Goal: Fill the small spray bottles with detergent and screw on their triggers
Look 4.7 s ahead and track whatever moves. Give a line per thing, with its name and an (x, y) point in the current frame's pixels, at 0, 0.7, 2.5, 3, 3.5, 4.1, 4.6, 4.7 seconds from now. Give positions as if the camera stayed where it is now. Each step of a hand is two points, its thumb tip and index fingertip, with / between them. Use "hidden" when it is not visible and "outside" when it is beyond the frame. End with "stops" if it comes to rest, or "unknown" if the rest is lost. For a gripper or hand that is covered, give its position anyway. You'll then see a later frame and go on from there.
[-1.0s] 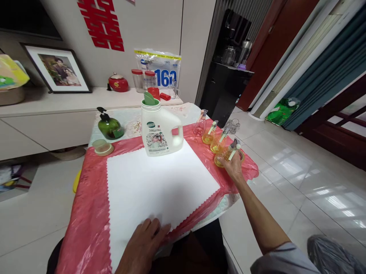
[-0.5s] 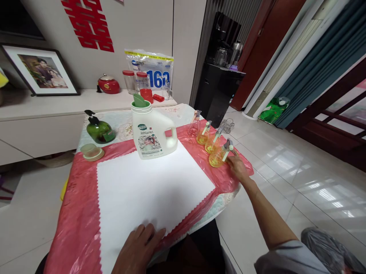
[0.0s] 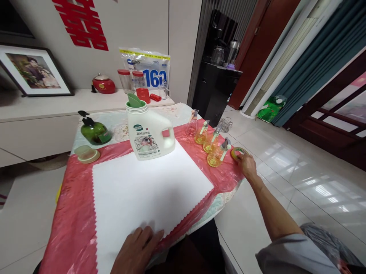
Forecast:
round green bottle: (96, 133) (96, 133) (95, 133) (92, 124) (101, 177) (134, 200) stops
black pump head with tube: (86, 118) (86, 118) (84, 117) (84, 111) (88, 164) (128, 193) (116, 197) (115, 197)
left hand: (144, 243)/(162, 231) (143, 244)/(162, 232) (100, 131)/(83, 121) (102, 128)/(85, 118) (114, 182)/(99, 167) (146, 207)/(128, 184) (146, 206)/(123, 188) (146, 205)/(122, 188)

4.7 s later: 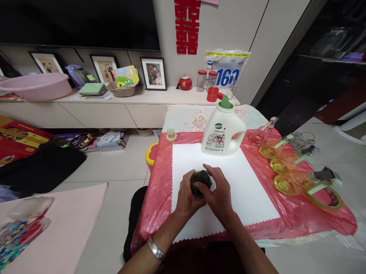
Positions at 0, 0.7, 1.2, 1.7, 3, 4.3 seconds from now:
black pump head with tube: (201, 178) (204, 177) (204, 175) (203, 175) (204, 177) (215, 151)
right hand: (200, 181)/(203, 166) (199, 183)/(208, 159) (202, 185)/(206, 160) (204, 184)/(205, 160) (204, 184)/(203, 162) (217, 159)/(219, 144)

